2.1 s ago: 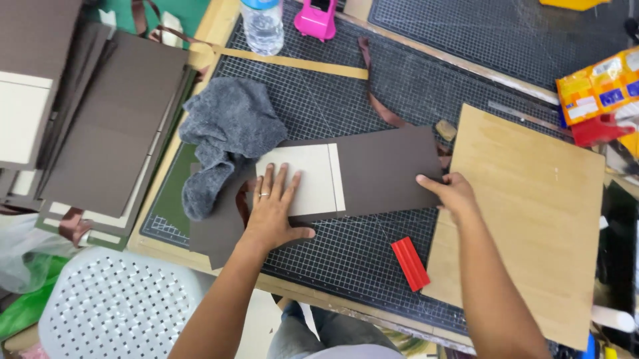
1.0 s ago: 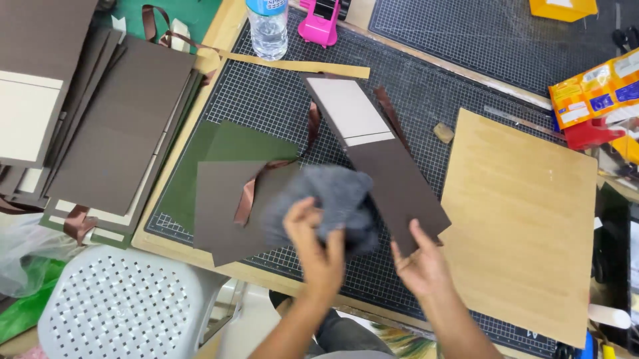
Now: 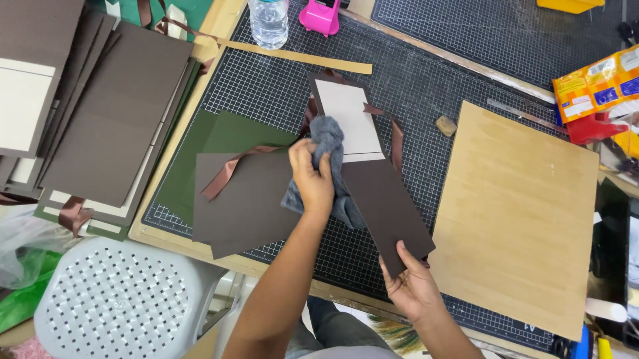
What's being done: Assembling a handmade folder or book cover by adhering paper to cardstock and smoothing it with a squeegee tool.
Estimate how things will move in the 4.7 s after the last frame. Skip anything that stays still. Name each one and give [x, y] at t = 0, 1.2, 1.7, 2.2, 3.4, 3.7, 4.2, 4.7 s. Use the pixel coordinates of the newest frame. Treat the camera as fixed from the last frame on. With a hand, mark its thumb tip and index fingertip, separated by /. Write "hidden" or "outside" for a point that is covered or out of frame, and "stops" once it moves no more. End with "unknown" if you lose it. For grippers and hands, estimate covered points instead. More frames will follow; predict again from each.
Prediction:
brown folder cover with white panel and ribbons: [367, 172] [398, 149] [395, 155] [396, 162] [337, 169] stops
gray towel: [326, 170] [181, 150] stops
red squeegee: [416, 257] [416, 257] [416, 257] [416, 257] [406, 249] [404, 246] [424, 154] [380, 181]
left hand: [323, 154]/[317, 151] [387, 304]/[370, 276] unknown
right hand: [399, 245]/[396, 238] [471, 207]/[466, 184] [472, 210]/[475, 190] [490, 210]/[494, 194] [402, 251]/[417, 243] [398, 254]/[411, 243] [414, 168]/[426, 135] [379, 195]/[384, 162]

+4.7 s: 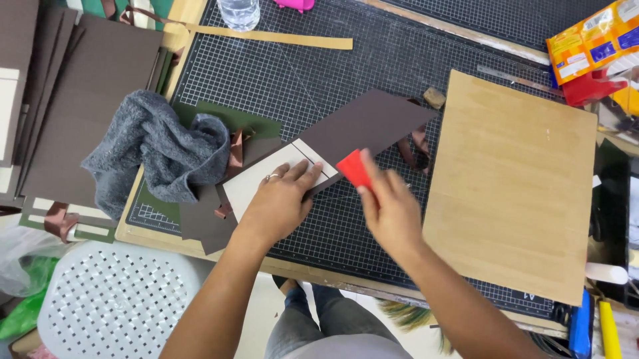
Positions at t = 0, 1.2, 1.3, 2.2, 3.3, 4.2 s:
brown folder cover with white panel and ribbons: [323, 155] [330, 153] [328, 155] [331, 176] [337, 183] [345, 188]
red squeegee: [356, 171] [459, 107] [471, 108] [450, 191] [464, 151] [381, 161]
left hand: [307, 199]/[317, 168] [305, 195]/[317, 163] [305, 195]/[318, 162] [314, 234]/[322, 195] [318, 185]/[315, 167] [325, 191]/[323, 178]
right hand: [369, 181]/[370, 147] [446, 121]/[466, 91] [451, 122]/[477, 92] [439, 163]/[414, 167] [451, 150]/[478, 130] [378, 171]/[391, 140]

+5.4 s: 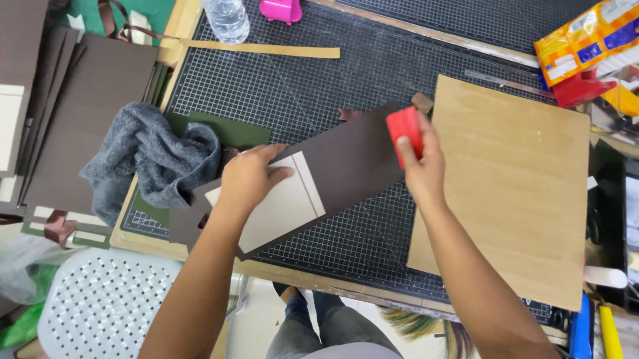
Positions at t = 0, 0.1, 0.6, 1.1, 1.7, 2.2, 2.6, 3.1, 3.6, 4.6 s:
red squeegee: [404, 135] [377, 157] [347, 199] [312, 138] [322, 160] [339, 195] [326, 178] [345, 211] [343, 204] [322, 171]
right hand: [398, 135]/[418, 107] [376, 162]/[385, 135] [353, 194]/[349, 190] [318, 139]/[320, 134] [325, 156]/[326, 152] [345, 186]/[342, 184] [333, 176]/[331, 173] [351, 203]/[349, 202] [354, 199]/[350, 197] [328, 170]/[330, 167]

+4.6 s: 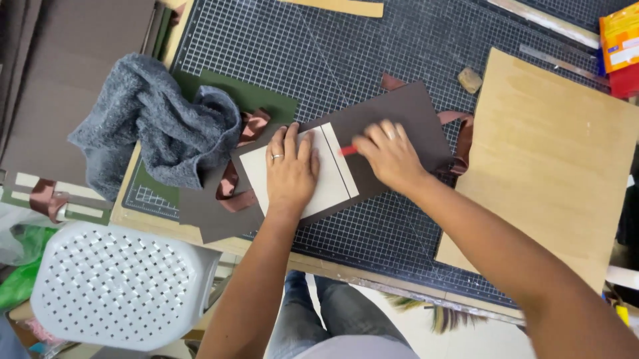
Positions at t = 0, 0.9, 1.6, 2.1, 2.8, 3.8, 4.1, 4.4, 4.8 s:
red squeegee: [350, 151] [381, 170] [378, 170] [360, 130] [360, 135] [380, 181] [419, 174] [416, 146] [441, 133]
left hand: [315, 153]/[309, 135] [315, 154]/[309, 135] [316, 154]/[310, 134] [316, 153]/[309, 134] [317, 153]/[309, 134] [316, 153]/[309, 132] [315, 161]/[308, 139] [294, 239]/[278, 219] [287, 235]/[263, 220]
right hand: [357, 151]/[359, 147] [378, 180]/[391, 184] [375, 180]/[390, 177] [356, 143]/[372, 143] [356, 150]/[373, 149] [377, 190]/[393, 187] [409, 169]/[421, 176] [410, 140]/[417, 155] [437, 125]/[440, 130]

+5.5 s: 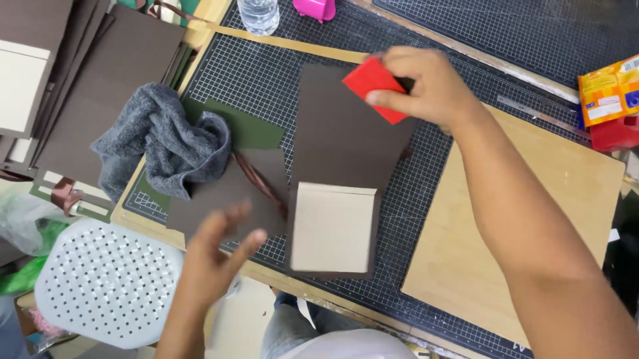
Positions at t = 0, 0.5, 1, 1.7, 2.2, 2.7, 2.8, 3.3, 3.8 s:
brown folder cover with white panel and ribbons: [339, 170] [278, 153] [346, 167] [357, 167] [357, 169] [355, 166] stops
red squeegee: [377, 88] [385, 44] [408, 157] [352, 241] [365, 209] [346, 216] [337, 232] [333, 226] [328, 238]
left hand: [263, 240]/[254, 214] [209, 145]/[205, 144] [330, 233]/[341, 231] [358, 291]/[358, 264] [356, 289]/[354, 265] [355, 289]/[355, 263] [354, 287]/[354, 263] [300, 246]/[312, 230] [300, 245]/[310, 232]
right hand: [368, 97]/[396, 96] [376, 31]/[370, 12] [399, 152]/[407, 144] [360, 242]/[359, 230] [371, 212]/[374, 202] [358, 217]/[359, 207] [351, 231]/[348, 221] [341, 238]/[337, 231] [340, 248]/[333, 240]

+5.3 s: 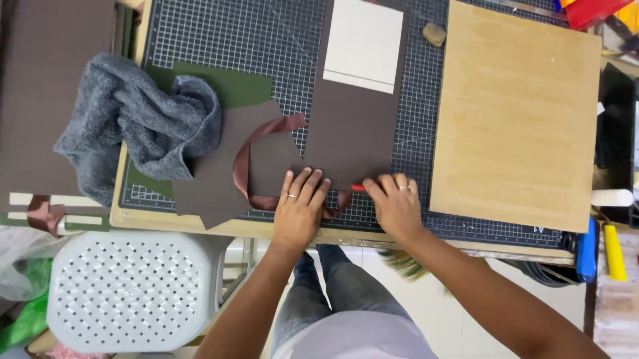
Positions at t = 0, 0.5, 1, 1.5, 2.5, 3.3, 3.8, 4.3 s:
red squeegee: [359, 187] [360, 185] [363, 173] [368, 171] [374, 112] [378, 104] [374, 105] [348, 123]
left hand: [320, 199]/[328, 181] [320, 199]/[327, 181] [348, 211]/[354, 190] [347, 211]/[352, 189] [351, 213]/[355, 190] [356, 165]/[344, 124] [359, 141]/[350, 99] [373, 217]/[361, 182]
right hand: [372, 190]/[365, 182] [372, 189]/[367, 182] [372, 175]/[369, 168] [380, 169]/[378, 164] [381, 125]/[381, 119] [376, 109]/[387, 95] [374, 109]/[386, 96] [353, 137]/[358, 116]

